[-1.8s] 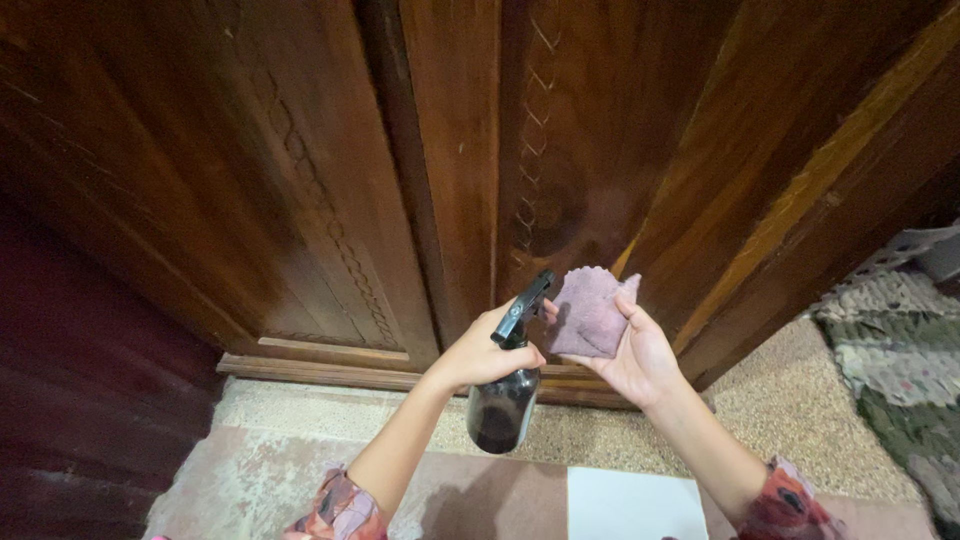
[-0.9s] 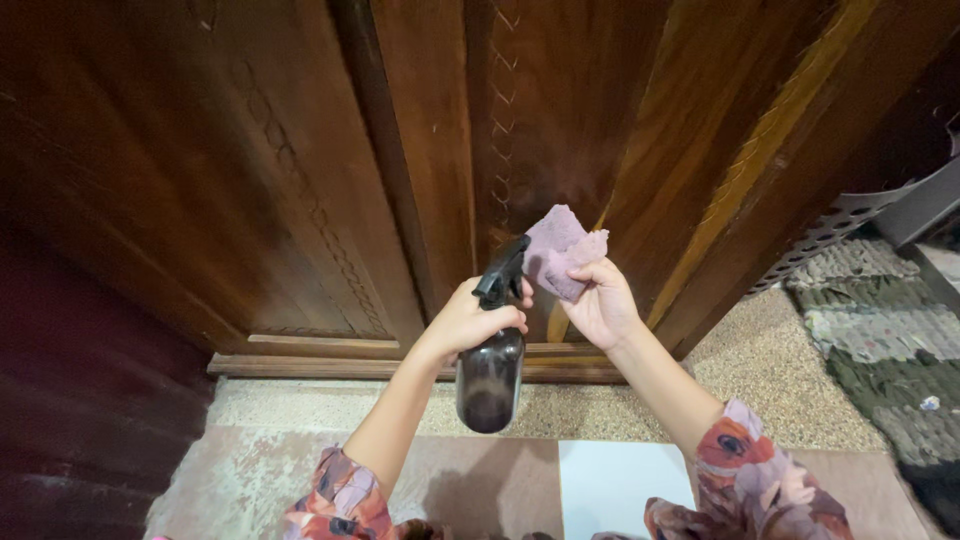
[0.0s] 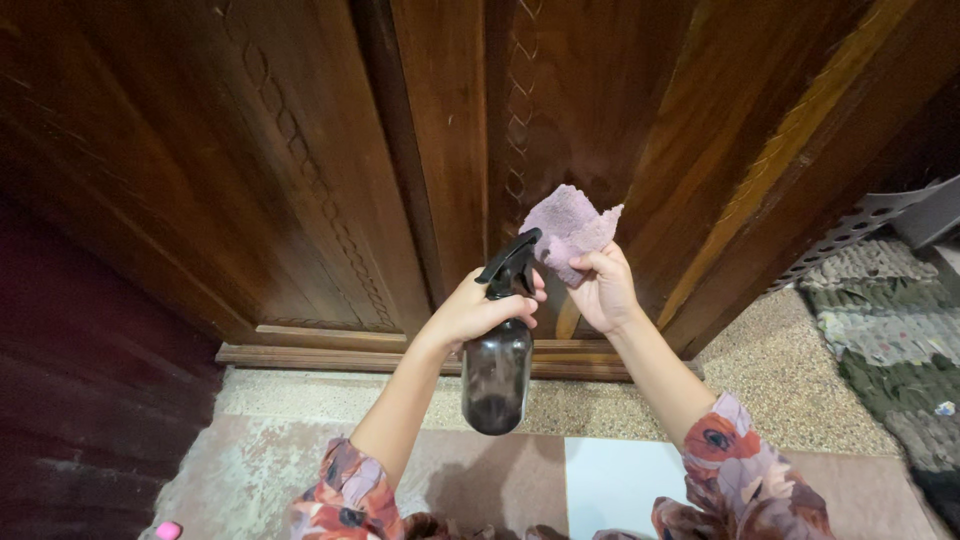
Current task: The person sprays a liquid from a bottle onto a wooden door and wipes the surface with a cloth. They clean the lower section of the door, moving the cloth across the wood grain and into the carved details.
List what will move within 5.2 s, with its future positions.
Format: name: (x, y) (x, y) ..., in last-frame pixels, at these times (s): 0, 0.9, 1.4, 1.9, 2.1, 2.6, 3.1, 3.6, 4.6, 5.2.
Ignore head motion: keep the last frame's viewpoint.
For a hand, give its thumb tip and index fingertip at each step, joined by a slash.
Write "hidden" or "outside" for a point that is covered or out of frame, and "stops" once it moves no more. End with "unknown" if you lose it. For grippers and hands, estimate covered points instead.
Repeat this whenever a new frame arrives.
dark spray bottle: (498, 351) (499, 304) (489, 300) (477, 291) (475, 292) (479, 283) (476, 280) (491, 285) (639, 311) (668, 318)
light purple cloth: (570, 231) (592, 130) (712, 49) (703, 113) (653, 1) (668, 53) (575, 62) (556, 92) (803, 159) (810, 220)
left hand: (531, 303)/(537, 286) (534, 259)/(540, 233) (518, 256)/(522, 227) (503, 252)/(508, 226) (502, 252)/(507, 226) (506, 241)/(509, 215) (503, 240)/(504, 213) (520, 242)/(521, 215) (683, 274)/(682, 246) (713, 284)/(714, 255)
right hand: (576, 262)/(565, 224) (561, 170)/(579, 117) (632, 97)/(706, 26) (672, 138)/(725, 87) (622, 48)/outside (633, 90)/(685, 24) (555, 105)/(556, 35) (534, 136)/(535, 74) (769, 186)/(808, 138) (789, 223)/(816, 193)

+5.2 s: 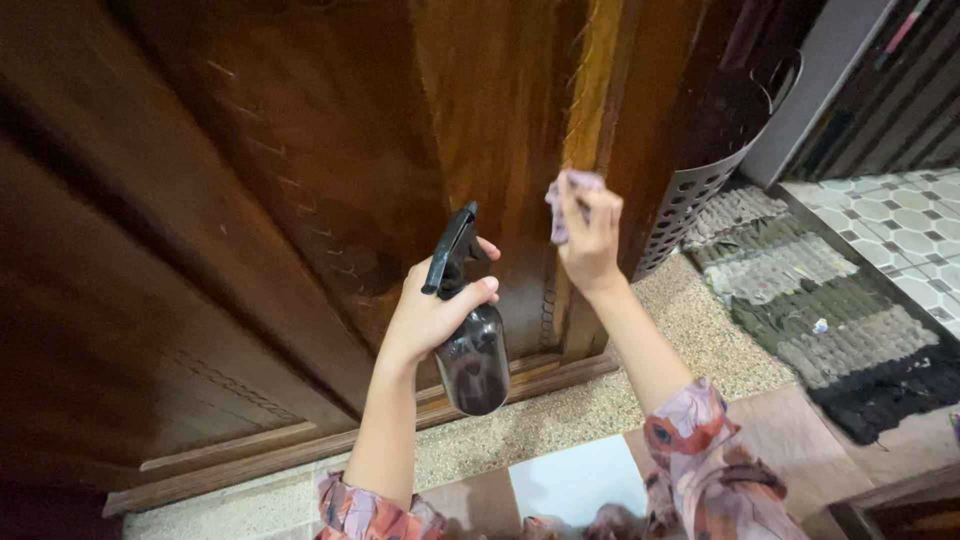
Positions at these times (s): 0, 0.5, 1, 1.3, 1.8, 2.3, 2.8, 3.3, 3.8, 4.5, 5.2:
dark spray bottle: (470, 327) (472, 324) (464, 307) (445, 308) (407, 306) (373, 315) (343, 331) (361, 330) (387, 320) (454, 315) (527, 330)
light purple cloth: (573, 199) (577, 187) (490, 109) (597, 20) (541, 40) (460, 22) (314, 67) (423, 33) (602, 19) (602, 120) (701, 101)
left hand: (493, 284)/(493, 256) (499, 284)/(497, 253) (491, 255)/(490, 224) (469, 257)/(470, 227) (428, 253)/(428, 220) (390, 263)/(389, 223) (358, 274)/(357, 238) (376, 276)/(380, 242) (402, 262)/(406, 227) (475, 266)/(477, 237) (567, 287)/(565, 259)
right hand: (564, 206)/(564, 177) (576, 200)/(568, 172) (496, 149)/(478, 115) (558, 82)/(577, 14) (486, 112)/(519, 33) (406, 115)/(432, 17) (323, 166)/(291, 82) (390, 123)/(381, 41) (525, 96)/(576, 12) (541, 184)/(588, 123) (698, 133)/(704, 85)

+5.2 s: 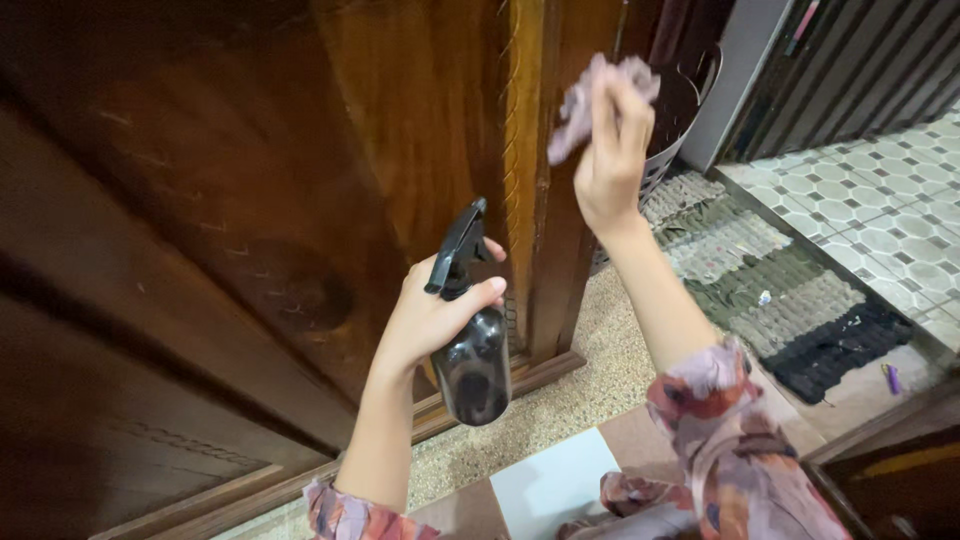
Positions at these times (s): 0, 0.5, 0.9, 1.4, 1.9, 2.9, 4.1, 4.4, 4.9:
dark spray bottle: (470, 332) (492, 310) (496, 311) (492, 280) (489, 283) (471, 341) (479, 378) (487, 385) (491, 385)
light purple cloth: (600, 99) (572, 174) (563, 179) (557, 70) (583, 21) (555, 209) (555, 281) (579, 242) (578, 274)
left hand: (501, 285)/(498, 259) (528, 257)/(527, 233) (528, 250)/(526, 237) (529, 218)/(525, 197) (524, 222)/(521, 203) (502, 290)/(498, 268) (510, 334)/(501, 308) (518, 340)/(509, 315) (519, 341)/(513, 318)
right hand: (604, 128)/(599, 84) (566, 190)/(562, 175) (557, 215)/(545, 187) (559, 133)/(551, 86) (576, 76)/(573, 19) (550, 240)/(527, 216) (544, 302)/(544, 285) (567, 265)/(573, 242) (564, 291)/(567, 273)

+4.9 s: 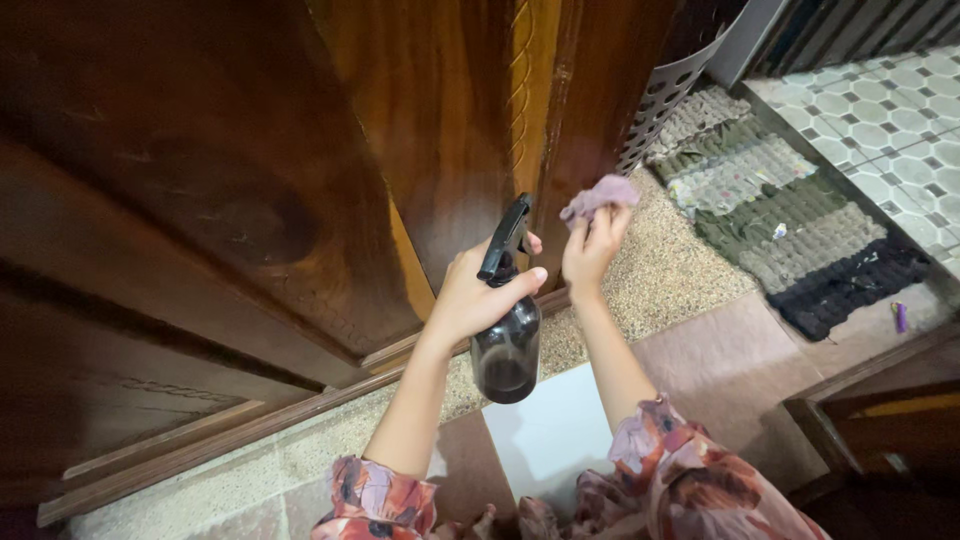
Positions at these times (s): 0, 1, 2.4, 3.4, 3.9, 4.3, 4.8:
dark spray bottle: (507, 320) (502, 324) (510, 332) (502, 339) (500, 335) (495, 335) (481, 345)
light purple cloth: (602, 198) (561, 226) (563, 237) (562, 270) (581, 220) (546, 241) (563, 147)
left hand: (541, 275)/(533, 248) (536, 281)/(531, 261) (542, 289)/(536, 273) (532, 296)/(527, 281) (531, 294)/(522, 276) (527, 293)/(516, 275) (509, 305)/(502, 281)
right hand: (584, 217)/(589, 197) (561, 236)/(562, 223) (564, 249)/(564, 238) (543, 288)/(551, 271) (563, 244)/(591, 215) (536, 260)/(538, 233) (559, 178)/(558, 136)

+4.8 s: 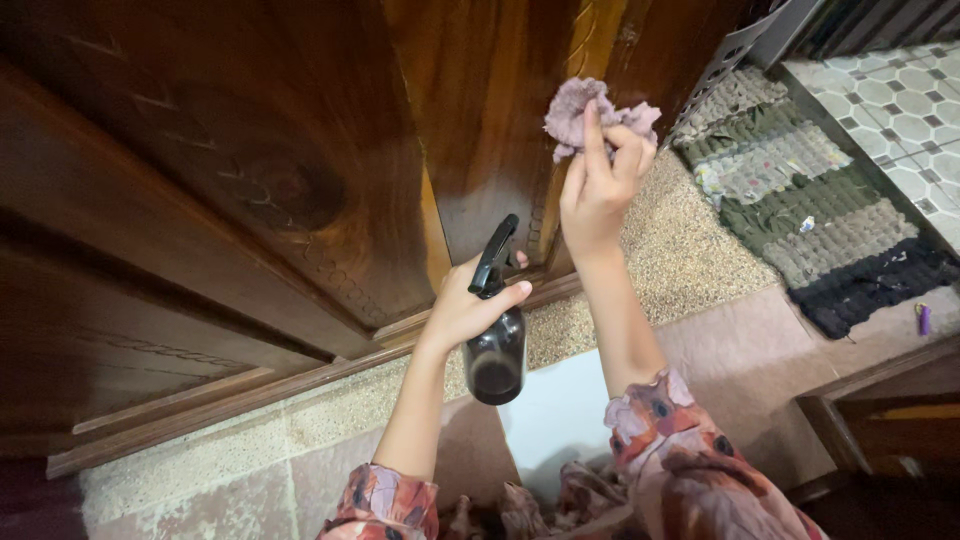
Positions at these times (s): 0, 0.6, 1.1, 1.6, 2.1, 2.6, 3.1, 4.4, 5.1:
dark spray bottle: (494, 327) (491, 322) (454, 317) (423, 352) (368, 361) (343, 373) (325, 388) (283, 413) (314, 405)
light purple cloth: (595, 118) (559, 211) (497, 200) (492, 125) (449, 221) (375, 245) (392, 155) (407, 300) (423, 305)
left hand: (526, 288)/(518, 261) (522, 281)/(515, 256) (478, 278)/(477, 251) (444, 307)/(437, 279) (379, 315)/(375, 291) (353, 326)/(348, 301) (333, 342)/(331, 312) (290, 366)/(289, 333) (321, 360)/(323, 331)
right hand: (587, 153)/(591, 107) (545, 232)/(561, 196) (483, 227)/(478, 197) (493, 173)/(490, 120) (454, 242)/(448, 213) (369, 270)/(357, 258) (404, 196)/(385, 156) (408, 314)/(397, 312) (428, 325)/(416, 318)

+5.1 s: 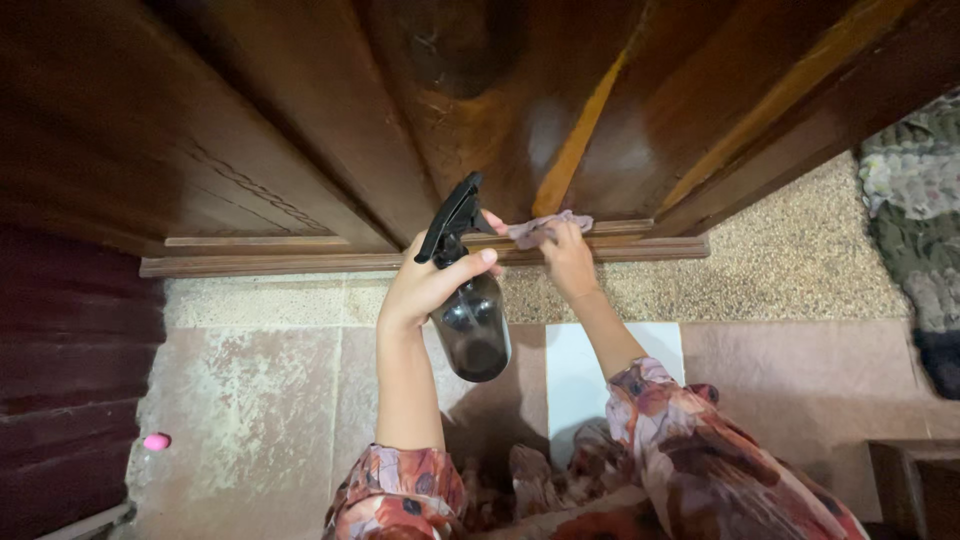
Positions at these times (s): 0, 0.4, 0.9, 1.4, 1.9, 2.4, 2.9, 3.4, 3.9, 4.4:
dark spray bottle: (468, 297) (500, 294) (525, 291) (531, 285) (533, 282) (549, 281) (561, 279) (524, 290) (471, 295) (411, 315)
light purple cloth: (549, 228) (621, 227) (608, 227) (587, 217) (638, 177) (706, 176) (646, 212) (615, 145) (607, 127) (492, 205)
left hand: (491, 256)/(494, 225) (528, 253)/(531, 224) (555, 251)/(559, 225) (564, 245)/(567, 220) (567, 239)/(570, 213) (584, 243)/(588, 216) (600, 242)/(603, 217) (558, 251)/(561, 226) (500, 254)/(501, 226) (436, 273)/(439, 240)
right hand: (546, 250)/(537, 239) (609, 237)/(605, 226) (596, 245)/(595, 236) (573, 232)/(574, 217) (625, 199)/(626, 185) (701, 192)/(712, 176) (644, 225)/(647, 210) (614, 171)/(610, 152) (610, 149)/(607, 127) (487, 221)/(473, 209)

